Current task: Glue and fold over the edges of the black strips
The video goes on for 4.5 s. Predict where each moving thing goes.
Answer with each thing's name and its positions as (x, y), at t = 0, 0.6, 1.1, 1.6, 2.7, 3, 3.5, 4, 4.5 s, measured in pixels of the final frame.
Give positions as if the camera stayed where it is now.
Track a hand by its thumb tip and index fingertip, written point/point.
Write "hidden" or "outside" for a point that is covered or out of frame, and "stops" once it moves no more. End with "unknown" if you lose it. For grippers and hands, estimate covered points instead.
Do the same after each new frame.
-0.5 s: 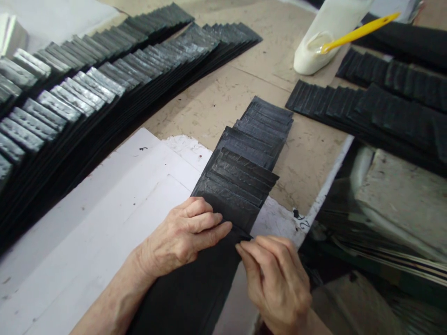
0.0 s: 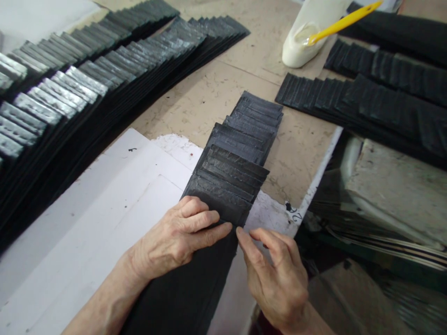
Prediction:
black strip: (185, 290) (190, 288) (194, 288) (193, 288) (200, 286) (200, 284) (190, 269) (177, 269) (178, 269)
left hand: (208, 237)/(231, 227) (203, 230)/(238, 222) (207, 232)/(239, 226) (206, 231)/(242, 227) (209, 233)/(239, 226) (208, 233)/(235, 226) (197, 215)/(211, 207) (193, 211)/(204, 205) (195, 211)/(202, 200)
right hand: (251, 243)/(240, 232) (244, 240)/(243, 244) (241, 234)/(241, 244) (241, 234)/(239, 241) (243, 232)/(241, 244) (250, 227)/(242, 242) (238, 226)/(245, 246) (222, 234)/(211, 221) (214, 215)/(212, 210)

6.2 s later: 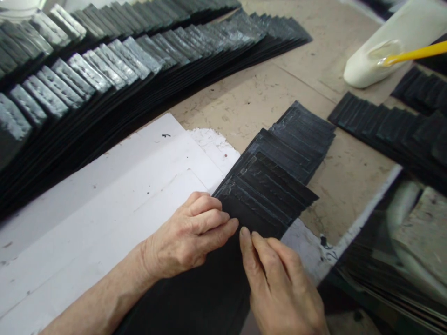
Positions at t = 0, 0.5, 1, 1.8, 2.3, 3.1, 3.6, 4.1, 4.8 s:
black strip: (210, 290) (230, 272) (226, 268) (221, 265) (220, 272) (224, 279) (231, 296) (235, 310) (236, 306)
left hand: (221, 237)/(240, 226) (217, 264)/(232, 239) (215, 263)/(227, 245) (213, 263)/(226, 244) (212, 265)/(226, 245) (207, 246)/(226, 215) (208, 243)/(229, 216) (208, 246)/(238, 225) (200, 248)/(228, 223)
right hand: (258, 260)/(243, 233) (258, 255)/(239, 232) (247, 240)/(223, 210) (241, 238)/(216, 207) (239, 235)/(208, 208) (254, 255)/(246, 231) (262, 266)/(248, 238) (293, 297)/(273, 260) (289, 269)/(280, 256)

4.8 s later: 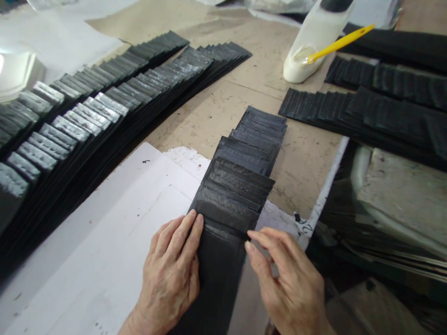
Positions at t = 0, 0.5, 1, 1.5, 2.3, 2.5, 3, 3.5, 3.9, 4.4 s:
black strip: (213, 284) (219, 269) (222, 269) (218, 277) (185, 284) stops
black strip: (225, 217) (225, 217) (218, 223) (218, 231) (223, 248) (224, 249) (219, 246) (216, 247) (217, 248) (219, 250)
left hand: (187, 249)/(203, 221) (194, 249)/(214, 224) (201, 260)/(214, 236) (199, 271)/(209, 255) (218, 213)/(227, 204) (216, 214)/(224, 213) (205, 218)/(223, 216) (206, 225)/(223, 216) (205, 225)/(223, 216) (205, 221)/(223, 217)
right hand: (257, 245)/(251, 237) (251, 236)/(250, 251) (241, 215)/(241, 203) (235, 222)/(236, 205) (239, 218)/(235, 217) (239, 220)/(234, 218) (244, 230)/(231, 223) (242, 235)/(228, 223) (243, 239)/(230, 225) (247, 238)/(239, 230)

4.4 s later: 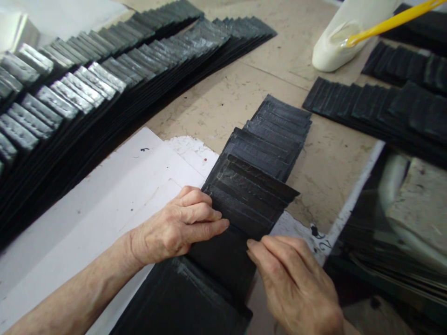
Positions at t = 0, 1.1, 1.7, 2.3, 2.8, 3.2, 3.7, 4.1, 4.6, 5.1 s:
black strip: (220, 259) (210, 247) (204, 247) (212, 251) (208, 262) (224, 258) (237, 273) (234, 266) (233, 274) (237, 276)
left hand: (207, 230)/(229, 225) (191, 213)/(213, 213) (181, 223)/(202, 218) (188, 251)/(202, 236) (188, 259)/(202, 240) (184, 257)/(200, 244) (233, 241)/(254, 237) (235, 238)/(265, 237) (236, 245)/(264, 244) (234, 252)/(265, 245)
right hand: (256, 254)/(247, 243) (241, 240)/(229, 225) (235, 237)/(218, 221) (222, 236)/(203, 214) (212, 231)/(196, 204) unknown

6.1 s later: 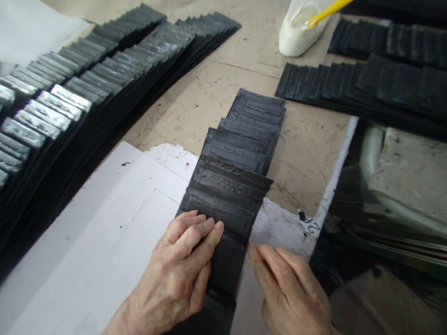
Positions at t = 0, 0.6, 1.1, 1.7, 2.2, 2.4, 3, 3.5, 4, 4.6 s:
black strip: (225, 265) (224, 264) (217, 262) (221, 268) (218, 272) (217, 273) (213, 262) (203, 274) stops
black strip: (229, 222) (229, 222) (229, 222) (229, 222) (229, 222) (229, 222) (219, 213) (225, 222) (223, 230) (223, 230)
left hand: (205, 253)/(224, 229) (200, 252)/(219, 229) (187, 244)/(205, 223) (194, 251)/(204, 223) (195, 251)/(206, 223) (194, 252)/(206, 222) (189, 232)/(197, 211) (206, 213)/(215, 202) (207, 209)/(218, 212) (199, 216)/(220, 215)
right hand: (271, 271)/(248, 253) (251, 243)/(248, 248) (235, 236)/(236, 251) (233, 243)/(219, 234) (230, 258)/(210, 237) (225, 256)/(208, 230) (229, 216)/(231, 203) (234, 217)/(233, 220) (237, 219)/(226, 218) (245, 232)/(229, 221)

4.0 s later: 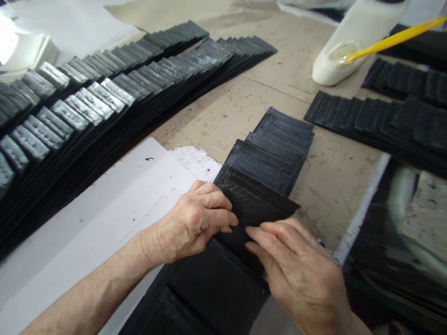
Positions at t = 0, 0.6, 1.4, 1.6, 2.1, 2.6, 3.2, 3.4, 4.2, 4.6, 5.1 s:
black strip: (236, 245) (235, 245) (245, 248) (247, 249) (237, 243) (240, 245) (243, 252) (245, 255) (251, 256) stops
left hand: (229, 220)/(239, 226) (220, 226)/(240, 229) (217, 224)/(241, 227) (217, 222)/(241, 226) (215, 219)/(240, 222) (227, 219)/(246, 224) (224, 224)/(256, 235) (224, 228)/(255, 236) (226, 230)/(256, 236) stops
right hand: (259, 238)/(247, 235) (265, 253)/(247, 238) (274, 254)/(272, 241) (274, 259)/(274, 241) (259, 232)/(256, 231) (268, 245)/(262, 238) (274, 253)/(257, 240) (273, 255)/(258, 239) (285, 266)/(275, 263) (286, 249)/(275, 256) (277, 240)/(271, 271)

